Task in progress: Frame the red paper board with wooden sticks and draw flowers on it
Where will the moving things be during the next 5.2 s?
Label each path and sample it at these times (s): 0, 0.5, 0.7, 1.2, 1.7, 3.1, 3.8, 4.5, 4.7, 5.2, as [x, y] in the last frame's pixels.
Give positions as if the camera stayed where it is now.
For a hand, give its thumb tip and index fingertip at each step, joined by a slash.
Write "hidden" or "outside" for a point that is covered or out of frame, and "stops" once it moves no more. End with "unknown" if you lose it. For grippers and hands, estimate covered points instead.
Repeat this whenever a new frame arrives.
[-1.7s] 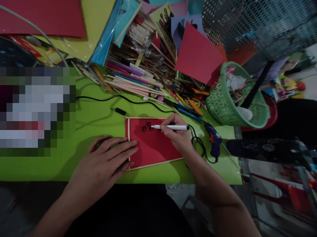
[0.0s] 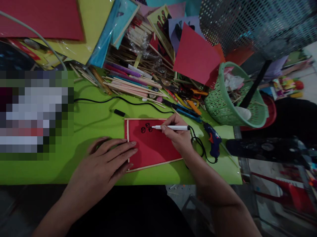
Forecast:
white marker pen with black end: [171, 128] [171, 128] [171, 128] [170, 129] [169, 129] [174, 125] [193, 124] [175, 134] [170, 133] [167, 133]
left hand: [129, 162]/[139, 149] [129, 163]/[140, 150] [129, 162]/[139, 150] [129, 162]/[138, 150] [129, 163]/[138, 150] [129, 163]/[138, 150] [131, 159]/[141, 146] [130, 170]/[141, 157] stops
right hand: [161, 126]/[165, 128] [161, 126]/[165, 127] [161, 126]/[165, 128] [160, 127]/[164, 129] [159, 127]/[163, 129] [165, 123]/[168, 123] [186, 120]/[187, 119] [168, 132]/[166, 129] [161, 131]/[163, 130] [157, 132]/[161, 132]

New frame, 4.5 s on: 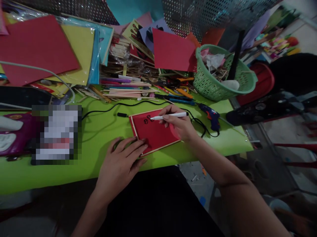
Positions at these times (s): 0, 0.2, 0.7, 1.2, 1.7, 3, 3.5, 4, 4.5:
white marker pen with black end: [169, 117] [166, 118] [164, 119] [164, 119] [163, 120] [168, 121] [171, 119] [163, 121] [163, 121]
right hand: [162, 116]/[162, 115] [157, 118]/[160, 117] [155, 120]/[159, 120] [155, 121]/[158, 121] [155, 121]/[158, 121] [160, 122]/[164, 123] [162, 120]/[166, 120] [154, 122]/[158, 121] [153, 122]/[158, 122]

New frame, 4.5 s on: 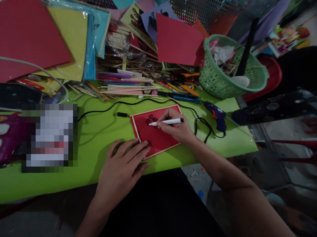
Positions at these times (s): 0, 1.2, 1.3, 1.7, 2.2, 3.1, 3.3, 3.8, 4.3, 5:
white marker pen with black end: [167, 122] [175, 125] [176, 125] [176, 123] [177, 123] [178, 115] [178, 114] [171, 114] stops
right hand: [156, 123]/[161, 123] [166, 127]/[170, 127] [167, 127]/[171, 127] [166, 123]/[171, 124] [167, 125]/[171, 124] [170, 115]/[169, 112] [167, 116]/[168, 114] [160, 116]/[165, 116] stops

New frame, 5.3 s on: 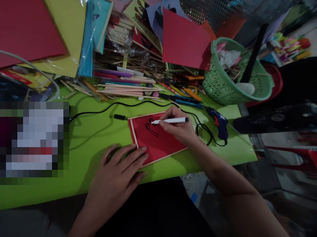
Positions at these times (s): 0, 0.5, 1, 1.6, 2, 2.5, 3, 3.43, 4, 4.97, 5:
white marker pen with black end: [170, 120] [170, 121] [170, 121] [172, 122] [173, 123] [175, 125] [176, 126] [174, 119] [172, 120] [174, 121] [174, 121]
right hand: [160, 122]/[164, 122] [159, 122]/[164, 122] [160, 124]/[164, 123] [161, 125]/[164, 125] [163, 127]/[166, 126] [165, 129]/[168, 129] [166, 130]/[170, 131] [164, 122]/[167, 120] [161, 121]/[165, 120] [164, 125]/[167, 124] [164, 125]/[167, 124]

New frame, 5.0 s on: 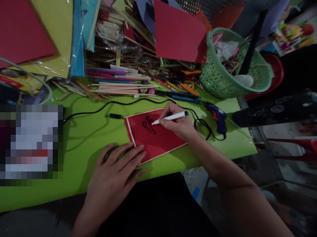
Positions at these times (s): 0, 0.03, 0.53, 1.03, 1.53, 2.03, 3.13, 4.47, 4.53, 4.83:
right hand: [160, 122]/[163, 121] [160, 122]/[163, 121] [160, 121]/[163, 121] [160, 122]/[163, 121] [162, 125]/[164, 123] [163, 127]/[165, 126] [162, 121]/[167, 120] [163, 123]/[167, 122] [163, 123]/[168, 123] [164, 127]/[167, 125]

